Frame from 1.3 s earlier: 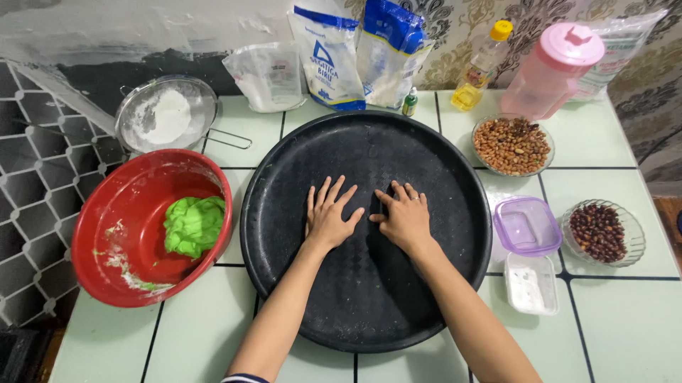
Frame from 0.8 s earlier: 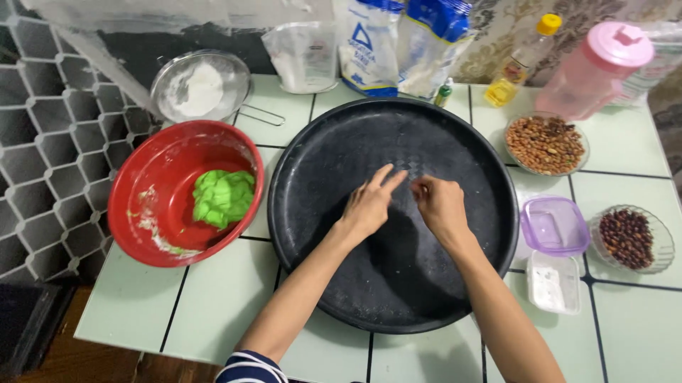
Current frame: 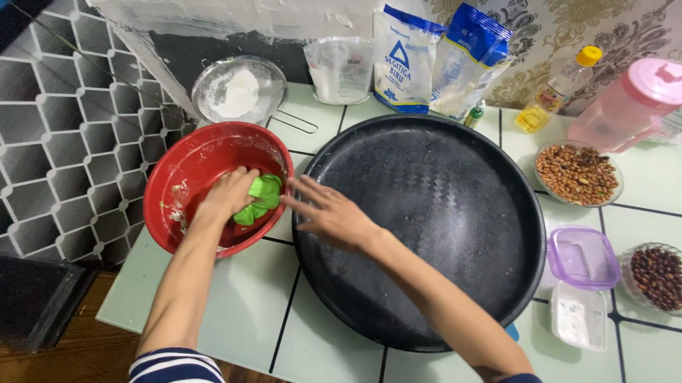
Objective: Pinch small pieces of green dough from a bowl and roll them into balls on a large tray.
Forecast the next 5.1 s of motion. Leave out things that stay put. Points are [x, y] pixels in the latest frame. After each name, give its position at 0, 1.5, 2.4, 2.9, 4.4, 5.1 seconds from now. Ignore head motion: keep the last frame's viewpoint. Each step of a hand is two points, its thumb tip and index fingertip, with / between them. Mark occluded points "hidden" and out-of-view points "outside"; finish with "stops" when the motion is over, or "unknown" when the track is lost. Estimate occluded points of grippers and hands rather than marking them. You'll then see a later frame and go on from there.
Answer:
left hand: [252, 203]/[257, 179] [265, 167]/[250, 152] [248, 199]/[261, 194] [248, 195]/[248, 185] [246, 186]/[253, 184] [226, 168]/[226, 161]
right hand: [298, 227]/[281, 198] [278, 215]/[280, 205] stops

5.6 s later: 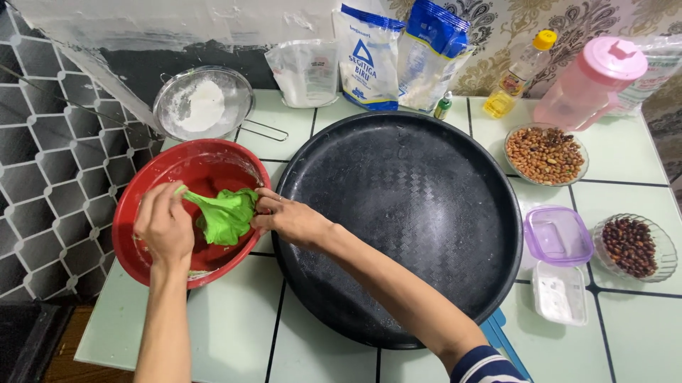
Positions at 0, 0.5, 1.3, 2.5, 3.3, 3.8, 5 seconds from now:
small piece of green dough: [179, 195] [241, 187] [362, 183] hidden [440, 226] [390, 234] [358, 222]
left hand: [177, 188]/[179, 183] [251, 189]/[239, 165] [299, 190]/[365, 164] [325, 202]/[363, 158] [398, 289]/[436, 237] [386, 209]/[394, 173] [328, 185]/[394, 167]
right hand: [257, 235]/[254, 226] [285, 207]/[272, 187] [403, 195]/[398, 170] [371, 237]/[403, 172] [487, 161]/[486, 130] [427, 264]/[410, 197] [381, 224]/[353, 213]

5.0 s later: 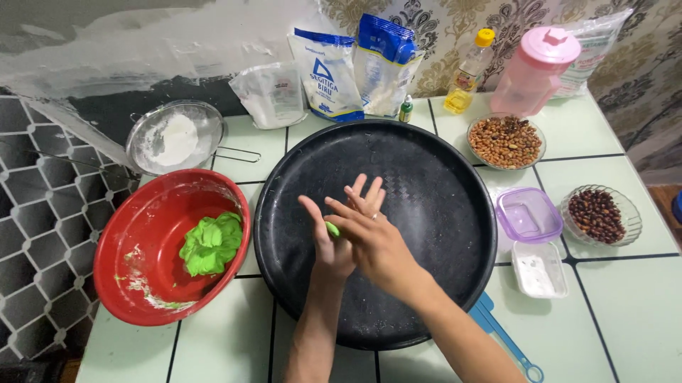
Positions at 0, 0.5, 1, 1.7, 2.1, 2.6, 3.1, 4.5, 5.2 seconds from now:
small piece of green dough: [332, 229] [369, 196] [353, 198] [362, 199] [368, 201] [320, 203] [332, 206] [357, 201] [370, 202]
left hand: [300, 199]/[362, 173] [279, 207]/[349, 172] [282, 206]/[341, 163] [272, 200]/[324, 164] [350, 201]/[357, 167] [317, 195]/[333, 199] [335, 202]/[350, 208] [344, 198]/[351, 187] [356, 210]/[379, 181]
right hand: [353, 228]/[324, 221] [369, 225]/[365, 178] [351, 227]/[352, 180] [359, 251]/[362, 186] [365, 205]/[372, 165] [389, 189]/[377, 168] [378, 198]/[359, 189] [370, 202]/[360, 181] [373, 206]/[371, 172]

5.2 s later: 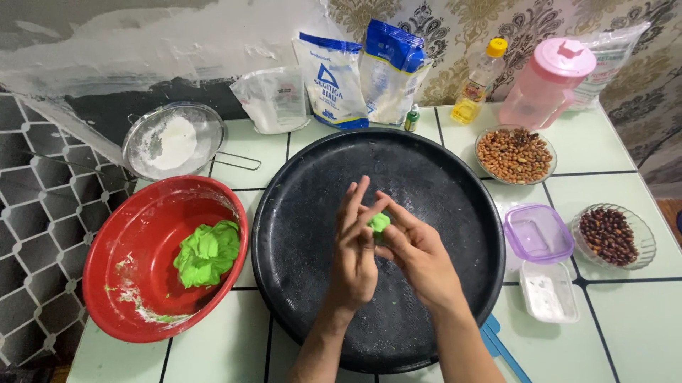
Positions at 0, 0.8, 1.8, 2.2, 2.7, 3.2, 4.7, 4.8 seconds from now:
small piece of green dough: [378, 222] [368, 207] [406, 209] [382, 216] [360, 220] [388, 235] [380, 232] [378, 227]
left hand: [364, 233]/[388, 200] [358, 218]/[360, 184] [362, 237]/[330, 179] [346, 211]/[378, 204] [350, 214]/[366, 208] [401, 245]/[401, 212] [376, 228]/[382, 221] [355, 218]/[369, 216]
right hand: [381, 226]/[379, 189] [402, 256]/[399, 187] [398, 215]/[417, 175] [393, 222]/[401, 185] [406, 229]/[402, 193] [391, 240]/[397, 191] [379, 239]/[377, 256] [386, 230]/[373, 237]

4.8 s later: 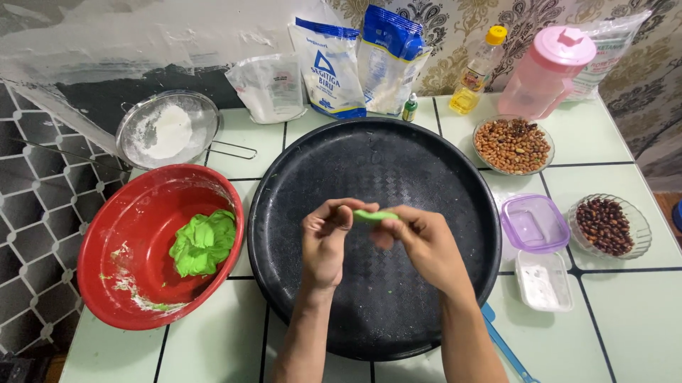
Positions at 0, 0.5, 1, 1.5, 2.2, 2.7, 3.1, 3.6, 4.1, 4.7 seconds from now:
small piece of green dough: [374, 215] [364, 201] [349, 215] [331, 215] [378, 222] [375, 191] [343, 208] [375, 218] [401, 210] [380, 219]
left hand: [351, 206]/[366, 204] [350, 204]/[360, 188] [352, 208]/[361, 200] [327, 210]/[356, 215] [381, 230]/[389, 193] [371, 206]/[384, 182] [347, 211]/[357, 198] [376, 234]/[383, 201] [353, 252]/[401, 196] [349, 215]/[377, 206]
right hand: [382, 218]/[369, 225] [418, 228]/[429, 165] [423, 206]/[388, 184] [393, 213]/[375, 192] [380, 226]/[394, 181] [397, 220]/[406, 172] [435, 206]/[404, 191] [403, 226]/[395, 184] [393, 217]/[407, 178] [391, 223]/[400, 182]

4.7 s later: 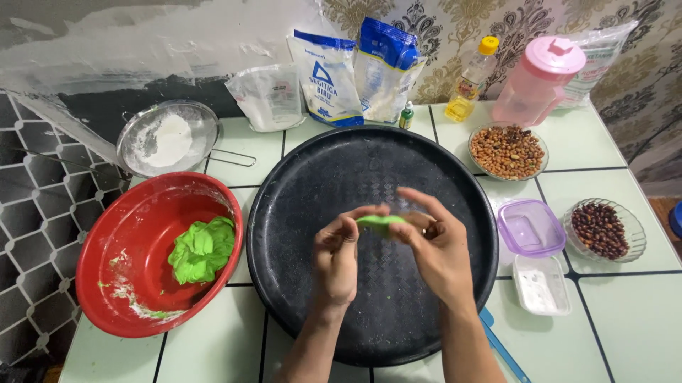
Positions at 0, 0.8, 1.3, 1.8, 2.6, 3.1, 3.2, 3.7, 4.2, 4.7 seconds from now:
small piece of green dough: [379, 221] [401, 206] [383, 221] [359, 202] [373, 212] [381, 218] [380, 216] [384, 225] [380, 196] [359, 212]
left hand: [349, 218]/[376, 209] [367, 232]/[372, 183] [373, 217]/[378, 203] [379, 219]/[356, 182] [322, 227]/[384, 192] [375, 223]/[372, 181] [359, 219]/[362, 177] [390, 232]/[395, 202] [371, 224]/[377, 183] [359, 208]/[367, 198]
right hand: [390, 225]/[399, 185] [396, 213]/[412, 167] [389, 227]/[393, 177] [453, 217]/[438, 168] [375, 223]/[380, 181] [387, 218]/[392, 184] [387, 217]/[389, 180] [380, 229]/[390, 186] [404, 216]/[413, 171] [403, 222]/[396, 192]

